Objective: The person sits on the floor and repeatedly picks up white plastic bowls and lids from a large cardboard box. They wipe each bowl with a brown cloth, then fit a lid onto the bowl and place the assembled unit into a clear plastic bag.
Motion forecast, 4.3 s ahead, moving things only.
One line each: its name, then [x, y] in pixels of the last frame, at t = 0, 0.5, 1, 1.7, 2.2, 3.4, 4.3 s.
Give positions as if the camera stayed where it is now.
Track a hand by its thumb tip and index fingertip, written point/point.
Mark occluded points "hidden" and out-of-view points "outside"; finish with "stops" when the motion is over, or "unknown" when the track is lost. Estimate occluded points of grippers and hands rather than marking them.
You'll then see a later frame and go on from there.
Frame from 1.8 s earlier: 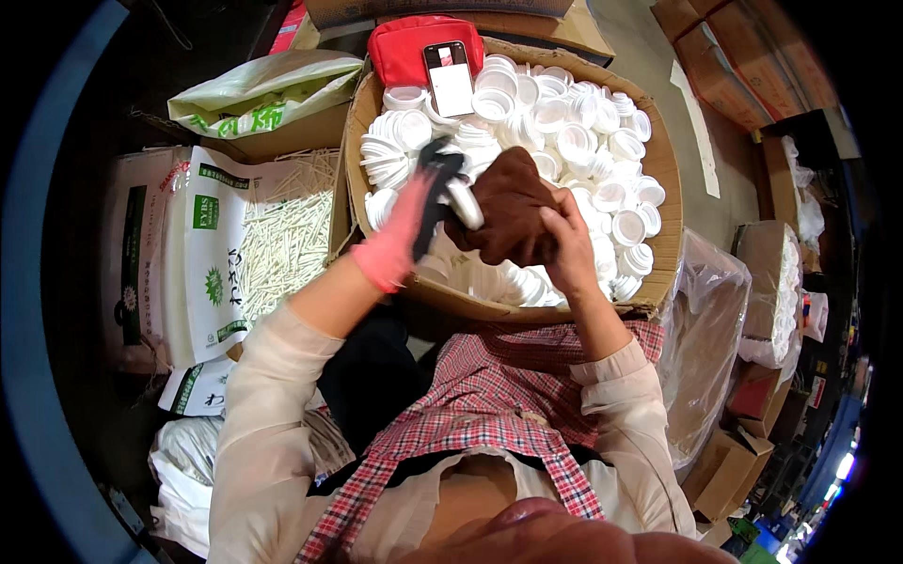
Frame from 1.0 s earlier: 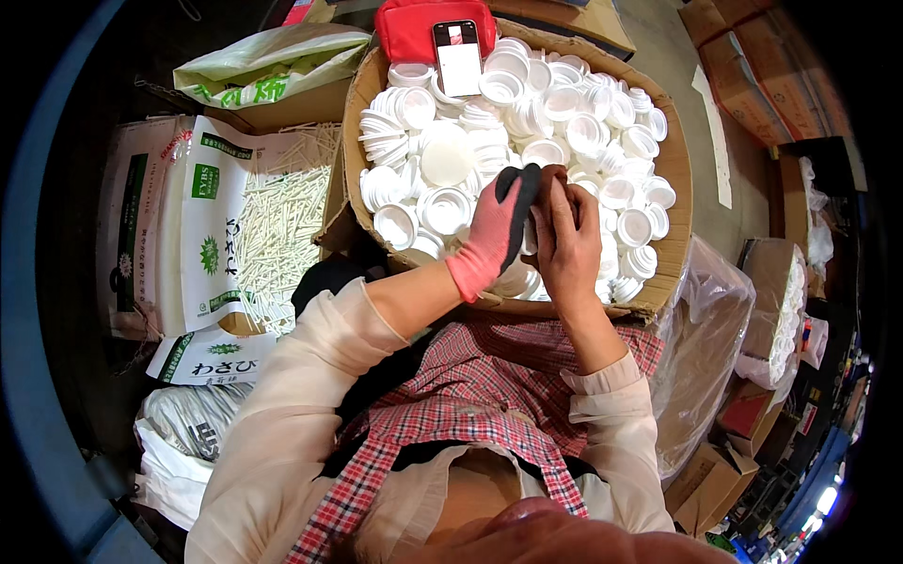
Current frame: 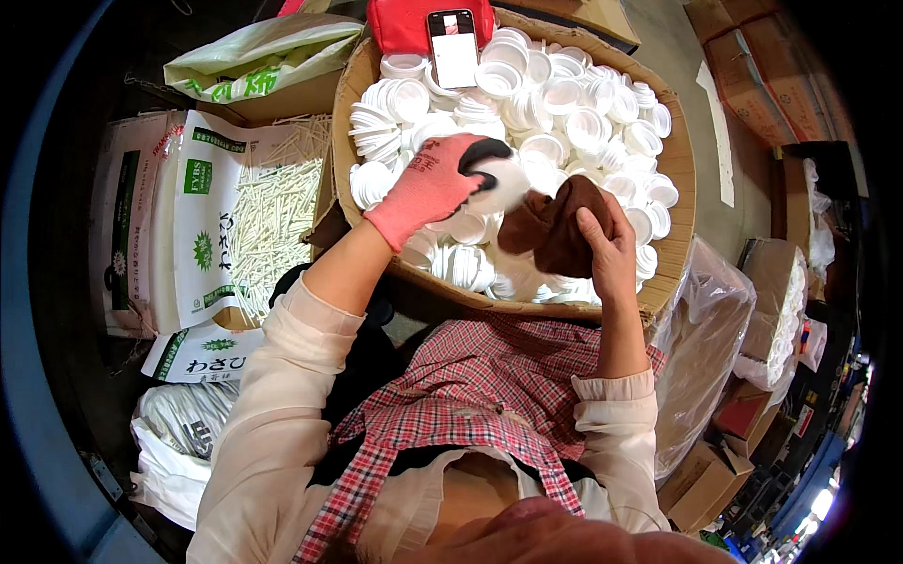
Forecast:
brown cloth: [556, 228] [533, 218] [516, 213] [534, 278] [532, 256] [566, 243] [566, 243]
shallow off-white plastic bowl: [497, 185] [513, 179] [498, 186] [554, 211] [524, 211] [508, 224] [507, 156]
left hand: [486, 182]/[501, 158] [524, 167]/[526, 156] [517, 185]/[521, 163] [554, 232]/[564, 171] [436, 207]/[441, 194] [501, 250]/[497, 221] [473, 122]/[539, 137]
right hand: [575, 215]/[579, 190] [530, 218]/[546, 186] [518, 222]/[516, 193] [543, 246]/[526, 228] [555, 276]/[540, 249] [526, 229]/[523, 203] [629, 189]/[639, 185]

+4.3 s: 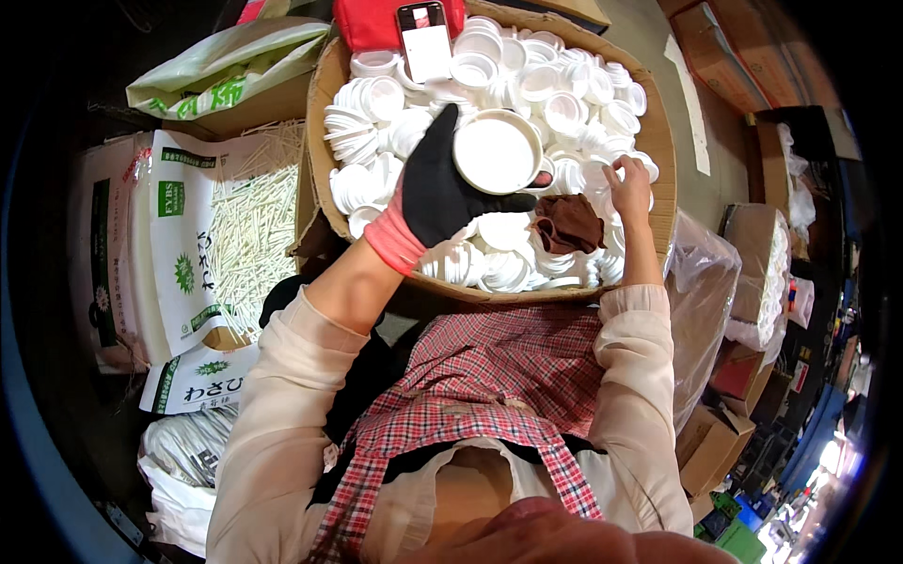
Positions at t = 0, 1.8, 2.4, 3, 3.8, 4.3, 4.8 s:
shallow off-white plastic bowl: [497, 151] [500, 164] [505, 166] [526, 183] [514, 160] [540, 222] [549, 208]
white ribbed plastic lid: [634, 169] [532, 187] [530, 185] [542, 192] [526, 165] [547, 229] [550, 207]
left hand: [461, 118]/[525, 128] [522, 177]/[521, 125] [518, 175]/[532, 127] [555, 218]/[552, 143] [520, 190]/[515, 152] [552, 252]/[552, 202] [543, 231]/[543, 192]
right hand: [609, 170]/[619, 164] [516, 223]/[567, 158] [523, 221]/[551, 157] [621, 156]/[554, 146] [569, 215]/[575, 193] [574, 215]/[576, 201] [594, 216]/[592, 197]

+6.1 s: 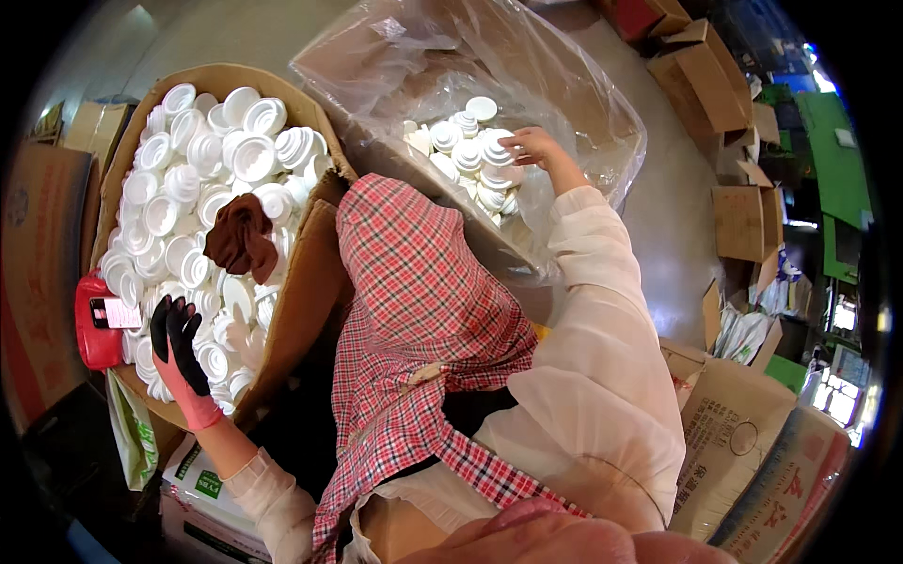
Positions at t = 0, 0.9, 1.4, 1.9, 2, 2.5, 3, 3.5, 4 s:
shallow off-white plastic bowl: hidden hidden [215, 325] [151, 373] [146, 387] [163, 366] [156, 375] [148, 386] [149, 361]
white ribbed plastic lid: hidden hidden hidden [182, 268] [182, 268] [174, 290] [152, 337] [195, 386] [195, 391]
left hand: [172, 320]/[170, 298] [148, 366]/[147, 348] [230, 341]/[195, 326] [143, 390]/[140, 349] [139, 402]/[132, 361] [185, 356]/[155, 351] [173, 377]/[144, 361] [133, 419]/[125, 358] [159, 374]/[125, 368]
right hand: [498, 138]/[505, 136] [313, 197]/[297, 185] [232, 295]/[223, 291] [208, 255]/[198, 250] [192, 261]/[184, 261] [192, 285]/[185, 291] [180, 346]/[137, 315] [221, 368]/[174, 383] [224, 378]/[177, 390]

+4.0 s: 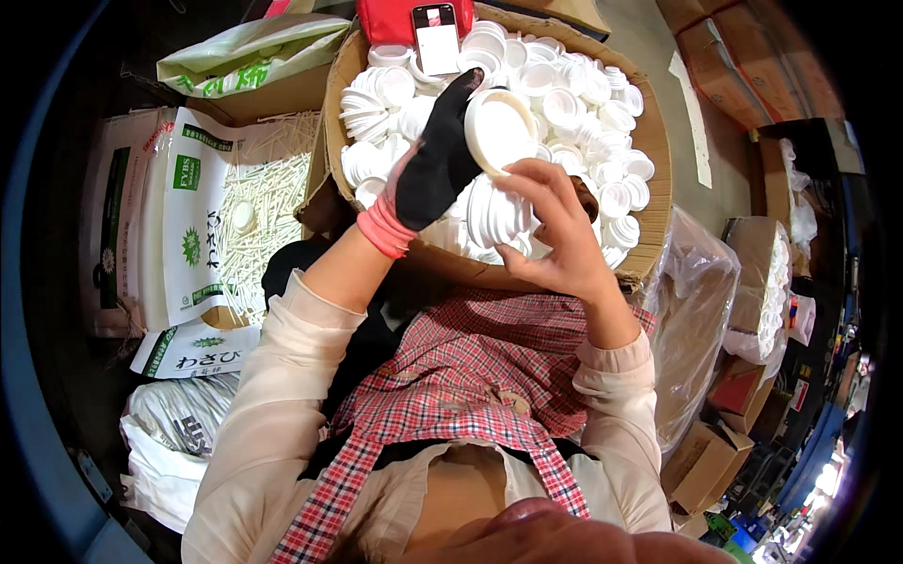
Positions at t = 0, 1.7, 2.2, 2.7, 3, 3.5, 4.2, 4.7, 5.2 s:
shallow off-white plastic bowl: [502, 134] [505, 178] [500, 146] [560, 192] [555, 202] [551, 222] [546, 213] [553, 197] [552, 185]
white ribbed plastic lid: [498, 213] [530, 180] [508, 153] [559, 195] [561, 200] [554, 215] [552, 210] [558, 195] [555, 182]
left hand: [479, 143]/[480, 88] [535, 208]/[538, 144] [489, 146]/[515, 122] [548, 177]/[572, 162] [555, 222]/[572, 181] [554, 213]/[567, 194] [562, 217]/[550, 175] [565, 197]/[567, 184] [552, 196]/[533, 162]
right hand: [514, 247]/[499, 187] [579, 130]/[540, 163] [602, 121]/[541, 116] [605, 192]/[577, 178] [560, 248]/[599, 185] [540, 252]/[573, 188] [539, 250]/[575, 178] [586, 204]/[570, 182] [579, 219]/[584, 180]

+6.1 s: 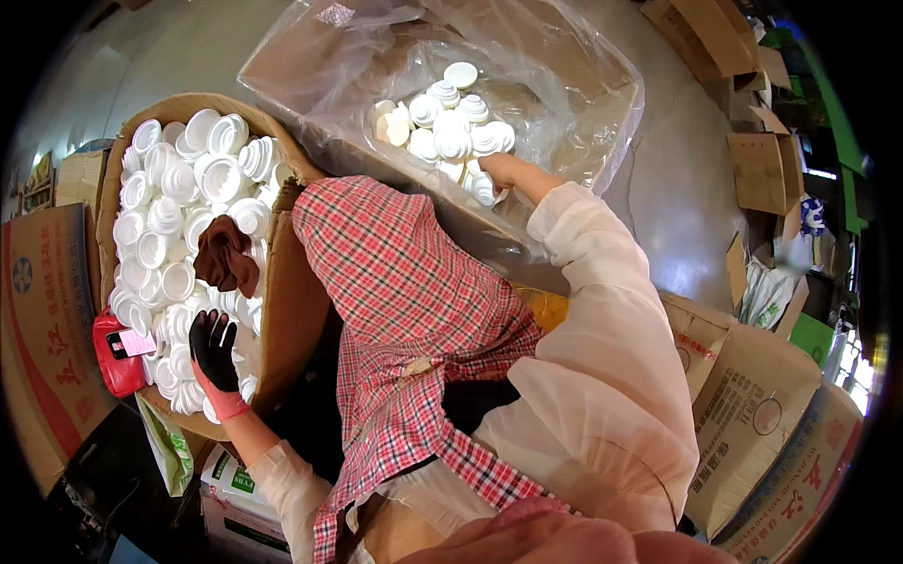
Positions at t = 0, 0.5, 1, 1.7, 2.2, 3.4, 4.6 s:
brown cloth: [227, 255] [227, 255] [243, 277] [238, 260] [221, 275] [206, 324] [206, 324]
shallow off-white plastic bowl: [278, 444] [278, 444] [278, 444] [278, 444] [278, 444] [278, 444] [288, 463]
left hand: [196, 330]/[204, 312] [215, 329]/[218, 317] [260, 312]/[258, 309] [226, 281]/[241, 263] [205, 298]/[222, 276] [229, 343]/[216, 333] [291, 466]/[281, 458]
right hand: [497, 195]/[480, 169] [486, 159]/[499, 147] [183, 354]/[172, 353] [166, 337]/[166, 326] [172, 342]/[167, 317] [169, 355]/[160, 343] [245, 338]/[246, 332]

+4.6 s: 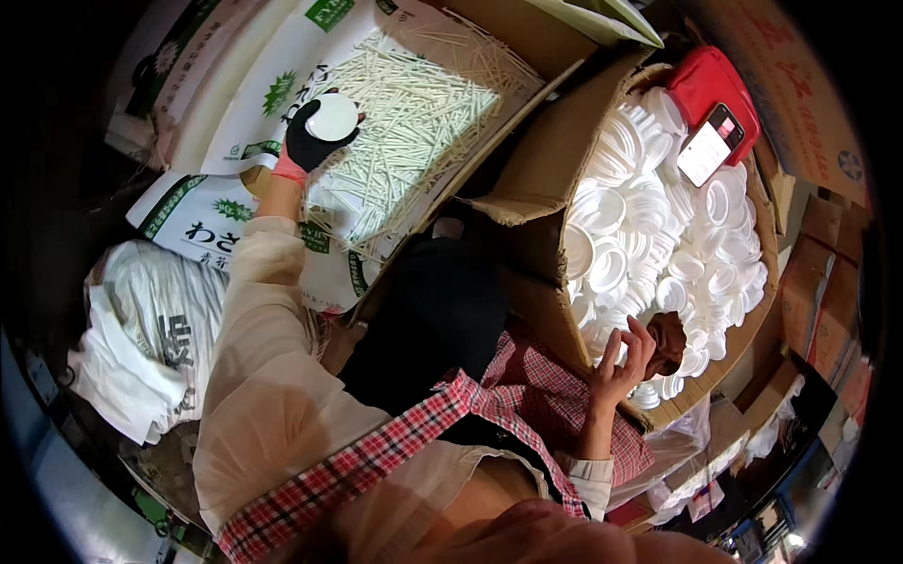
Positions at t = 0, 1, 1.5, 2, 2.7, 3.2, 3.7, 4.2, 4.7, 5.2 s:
brown cloth: [663, 344] [652, 339] [715, 345] [709, 336] [686, 351] [634, 362] stops
shallow off-white plastic bowl: [332, 117] [683, 321] [695, 325] [705, 320] [684, 304] [691, 306] [679, 341] [696, 324] [697, 316] [710, 317]
white ribbed plastic lid: hidden hidden hidden hidden hidden hidden [688, 324] [712, 332] [725, 347] [730, 359]
left hand: [324, 117]/[339, 100] [674, 314]/[675, 267] [705, 327]/[705, 302] [714, 333]/[728, 306] [696, 295]/[703, 291] [702, 270]/[707, 276] [710, 316]/[697, 317] [715, 291]/[708, 302] [709, 253]/[722, 296] [727, 270]/[733, 294]
right hand: [617, 332]/[621, 337] [655, 334]/[668, 318] [703, 356]/[718, 340] [696, 335]/[714, 325] [667, 366]/[682, 352] [648, 359]/[669, 333] [679, 331]/[690, 322] [730, 353]/[733, 325] [723, 369]/[739, 332] [726, 397]/[750, 347]

